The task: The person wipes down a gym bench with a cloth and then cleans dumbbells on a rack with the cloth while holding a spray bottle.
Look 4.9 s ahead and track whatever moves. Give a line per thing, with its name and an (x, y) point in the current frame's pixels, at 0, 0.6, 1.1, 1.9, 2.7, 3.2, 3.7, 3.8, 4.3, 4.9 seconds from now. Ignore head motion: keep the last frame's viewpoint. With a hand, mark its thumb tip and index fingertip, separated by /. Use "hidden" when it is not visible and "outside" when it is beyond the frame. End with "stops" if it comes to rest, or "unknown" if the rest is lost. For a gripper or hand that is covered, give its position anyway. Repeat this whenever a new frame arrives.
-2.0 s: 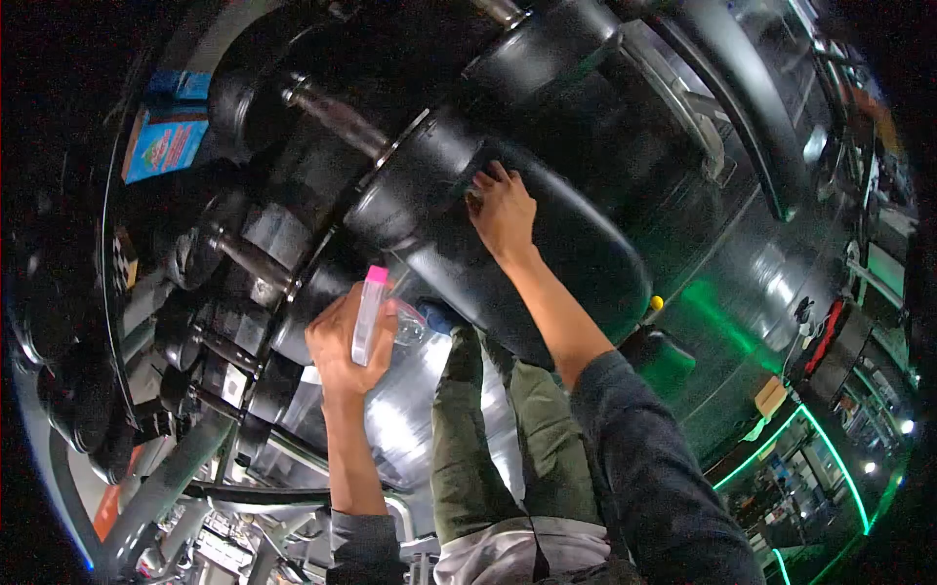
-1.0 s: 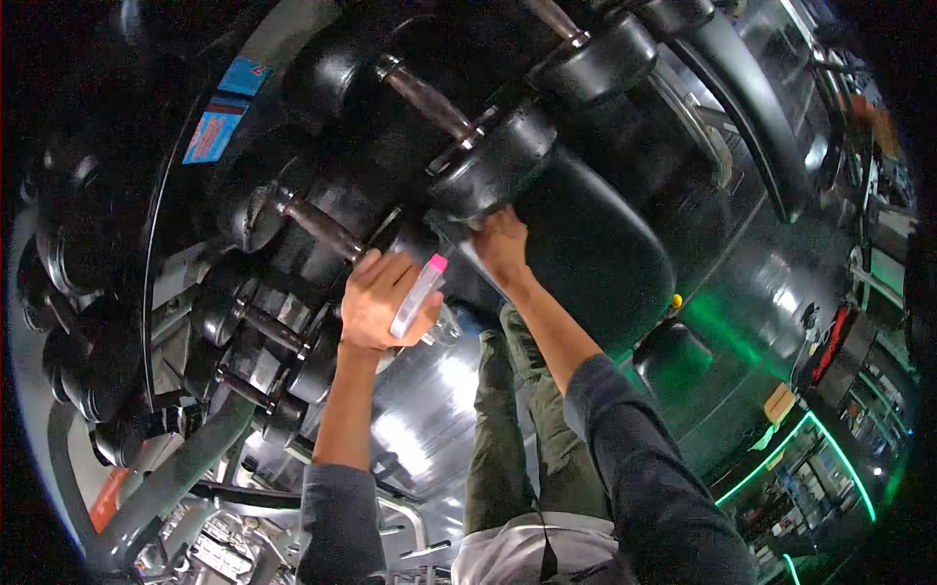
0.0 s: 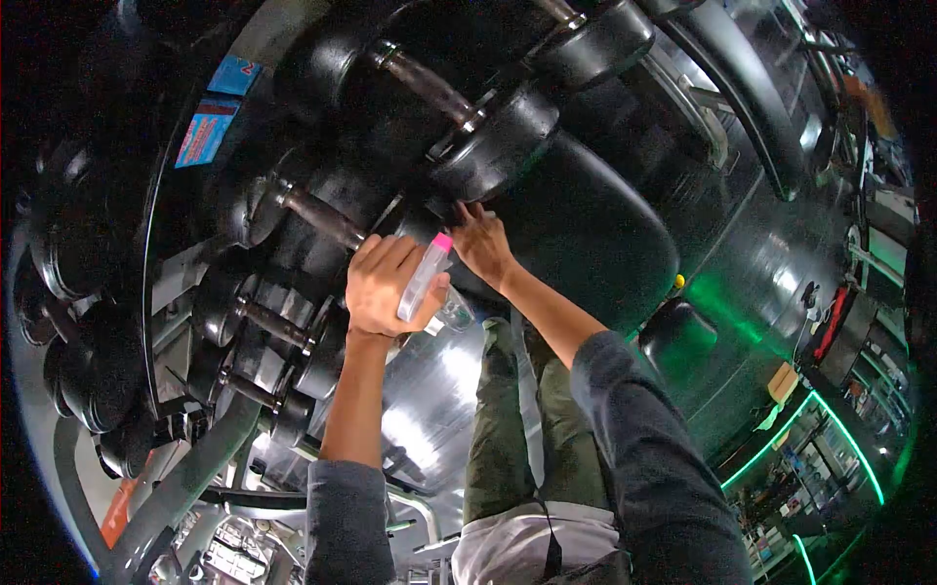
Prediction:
clear spray bottle with pink nozzle: (435, 290) (437, 288) (439, 288) (505, 268) (532, 272) (529, 268) (529, 266) (528, 268) (534, 284) (536, 306)
small grey cloth: hidden (510, 253) (537, 244) (561, 180) (600, 191) (620, 183) (630, 186) (639, 199) (636, 221) (629, 232)
left hand: (443, 278)/(423, 262) (441, 272)/(422, 260) (441, 266)/(426, 255) (523, 257)/(507, 241) (554, 225)/(555, 248) (552, 220)/(551, 244) (551, 219)/(548, 247) (547, 220)/(545, 249) (554, 232)/(554, 258) (548, 261)/(552, 282)
right hand: (454, 233)/(454, 223) (515, 259)/(503, 250) (546, 246)/(530, 241) (568, 185)/(568, 169) (600, 193)/(602, 179) (616, 178)/(619, 167) (629, 183)/(632, 180) (636, 193)/(639, 187) (633, 224)/(636, 209) (629, 236)/(630, 222)

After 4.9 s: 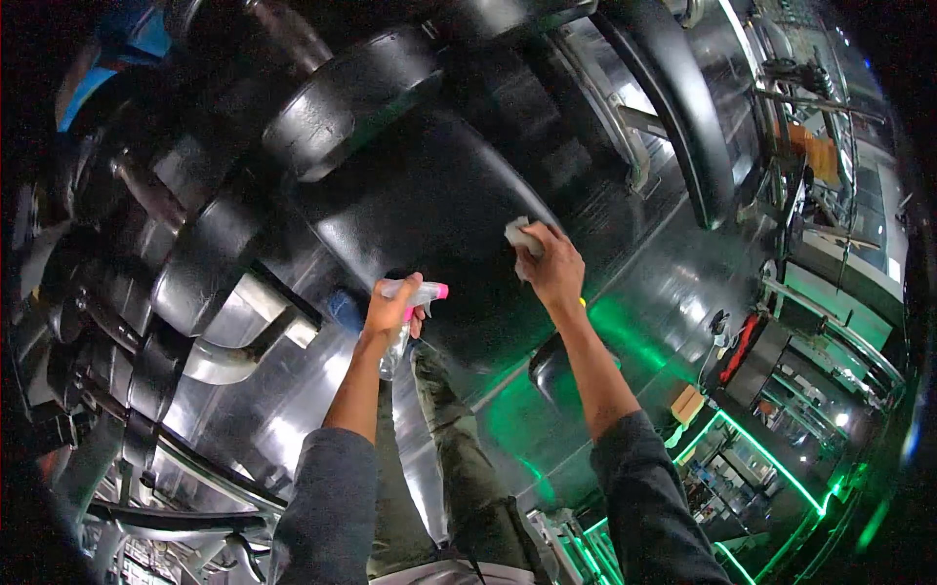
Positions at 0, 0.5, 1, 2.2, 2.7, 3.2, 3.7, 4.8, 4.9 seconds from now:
clear spray bottle with pink nozzle: (400, 325) (402, 324) (399, 325) (355, 360) (352, 365) (338, 372) (327, 381) (366, 390) (370, 390)
small grey cloth: (523, 243) (488, 258) (451, 254) (436, 241) (404, 252) (344, 268) (362, 293) (435, 353) (428, 345)
left hand: (417, 271)/(422, 297) (417, 275)/(422, 300) (415, 275)/(422, 302) (337, 316)/(354, 316) (330, 326)/(352, 325) (309, 347)/(335, 339) (310, 373)/(333, 367) (334, 347)/(359, 340) (341, 346)/(366, 338)
right hand: (523, 248)/(526, 232) (488, 268)/(493, 250) (457, 270)/(453, 250) (440, 259)/(430, 237) (416, 261)/(399, 243) (359, 273)/(338, 261) (372, 293)/(369, 283) (446, 349)/(440, 346) (444, 343)/(433, 340)

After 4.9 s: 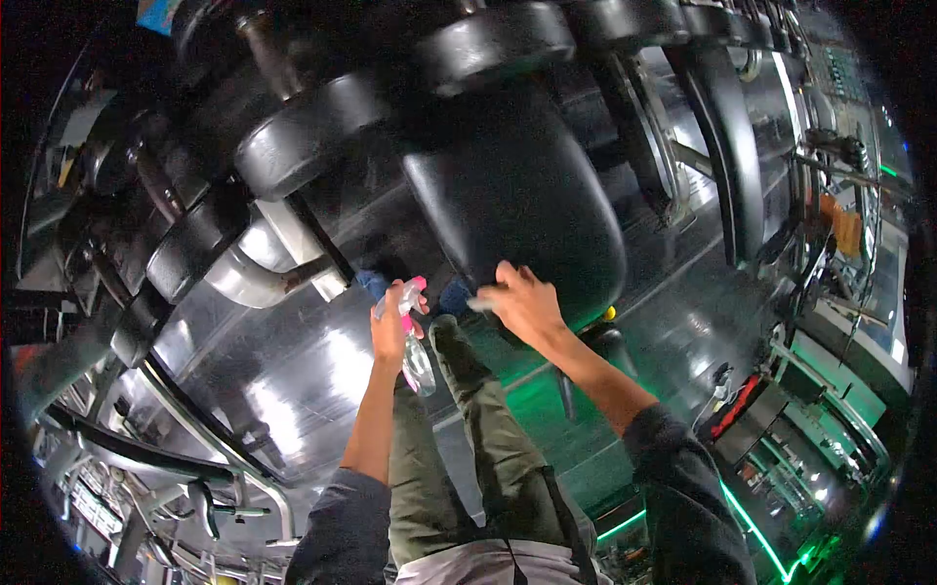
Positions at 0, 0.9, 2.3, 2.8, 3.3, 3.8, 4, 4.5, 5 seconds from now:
clear spray bottle with pink nozzle: (411, 335) (457, 271) (465, 263) (468, 263) (472, 264) (545, 273) (542, 270) (524, 293) (535, 296)
small grey cloth: (480, 303) (499, 282) (593, 257) (599, 242) (613, 228) (608, 216) (612, 236) (620, 270) (621, 252)
left hand: (396, 281)/(419, 283) (469, 206)/(481, 233) (493, 202)/(493, 231) (493, 204)/(492, 236) (495, 207)/(493, 240) (577, 221)/(565, 249) (577, 217)/(562, 243) (551, 241)/(541, 270) (562, 242)/(550, 273)
right hand: (496, 304)/(486, 299) (505, 294)/(509, 278) (588, 263)/(601, 246) (589, 251)/(602, 234) (609, 237)/(620, 223) (609, 215)/(611, 207) (615, 227)/(618, 226) (623, 259)/(623, 258) (620, 253)/(623, 246)

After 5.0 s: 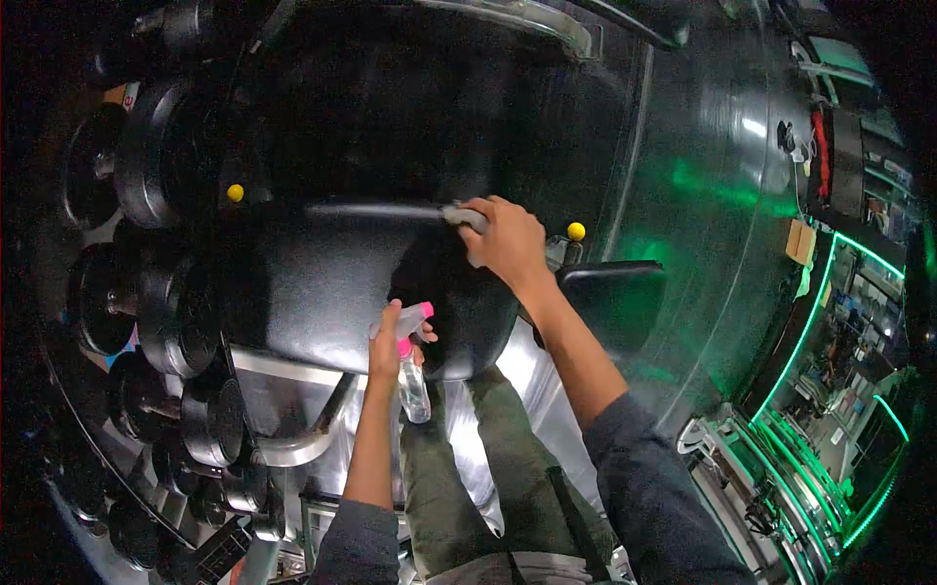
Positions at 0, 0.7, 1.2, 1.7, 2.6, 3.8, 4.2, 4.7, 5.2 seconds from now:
clear spray bottle with pink nozzle: (410, 363) (370, 378) stops
small grey cloth: (468, 224) (486, 245) (466, 282) (471, 322) (409, 371) (455, 382) (422, 383) (432, 380) (451, 377)
left hand: (391, 297)/(421, 316) (345, 325)/(377, 339) (347, 320)/(377, 340) (352, 319)/(378, 335) (354, 315)/(377, 335) (352, 314)/(373, 340) (358, 317)/(378, 339) stops
right hand: (466, 229)/(470, 211) (484, 251)/(494, 229) (464, 288)/(476, 272) (467, 331)/(475, 317) (419, 389)/(423, 372) (471, 376)/(474, 376) (447, 375)/(447, 367) (459, 372)/(459, 366) (442, 385)/(459, 375)

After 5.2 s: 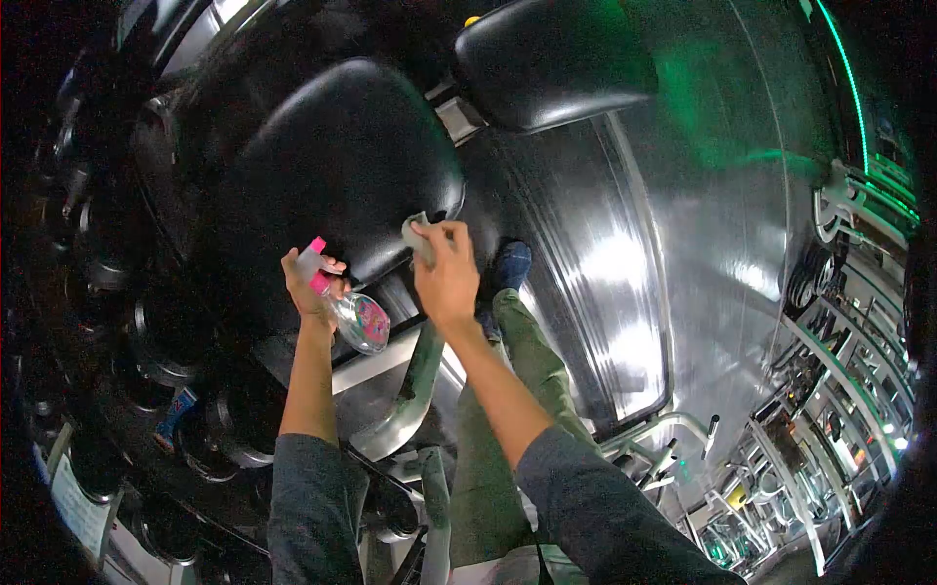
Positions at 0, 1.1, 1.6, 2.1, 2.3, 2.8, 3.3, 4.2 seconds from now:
clear spray bottle with pink nozzle: (344, 301) (379, 276) (378, 276) (376, 277) (377, 277) (378, 278) (379, 280) (408, 241)
small grey cloth: (419, 238) (419, 187) (415, 203) (387, 163) (393, 148) (380, 144) (366, 133) (348, 85)
left hand: (288, 249)/(326, 260) (327, 219)/(368, 224) (323, 220)/(363, 227) (328, 216)/(364, 226) (332, 219)/(367, 226) (333, 221)/(372, 225) (334, 224)/(371, 229) (349, 201)/(391, 200)
right hand: (420, 255)/(423, 230) (444, 199)/(412, 187) (433, 210)/(404, 198) (413, 169)/(384, 149) (417, 164)/(386, 145) (403, 162)/(369, 140) (390, 141)/(351, 135) (323, 80)/(337, 82)

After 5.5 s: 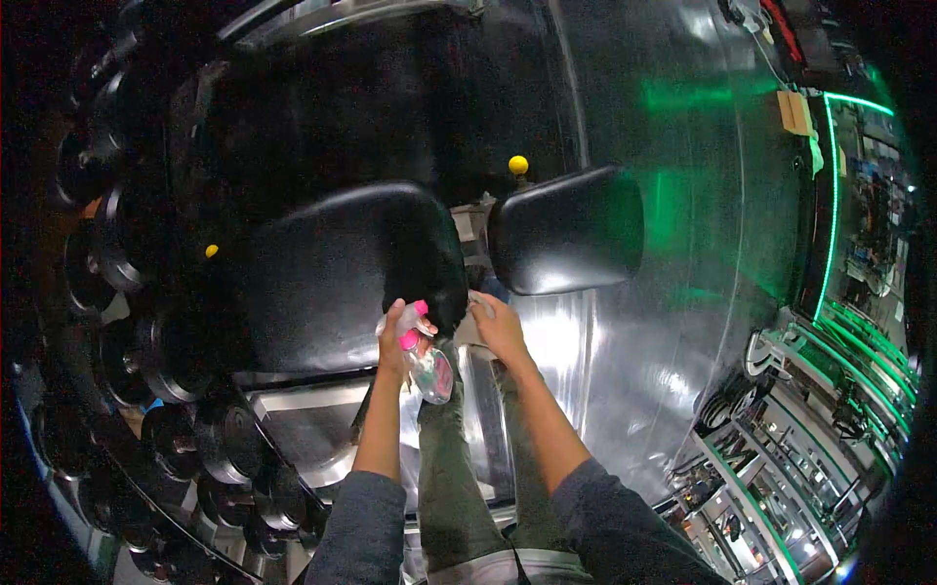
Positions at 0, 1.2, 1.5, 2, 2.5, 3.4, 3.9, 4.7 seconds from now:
clear spray bottle with pink nozzle: (422, 354) (474, 302) (472, 298) (469, 299) (475, 296) (480, 284) (563, 354) (557, 390)
small grey cloth: (468, 328) (523, 199) (521, 227) (497, 229) (506, 242) (511, 243) (518, 288) (546, 298)
left hand: (388, 297)/(423, 313) (460, 236)/(473, 252) (449, 233)/(469, 247) (450, 230)/(471, 244) (454, 225)/(472, 239) (450, 243)/(469, 254) (512, 345)/(532, 322) (513, 388)/(530, 368)
right hand: (476, 302)/(476, 290) (531, 212)/(528, 190) (543, 238)/(521, 224) (504, 234)/(497, 229) (517, 242)/(502, 236) (525, 236)/(501, 233) (527, 278)/(513, 284) (553, 291)/(541, 291)

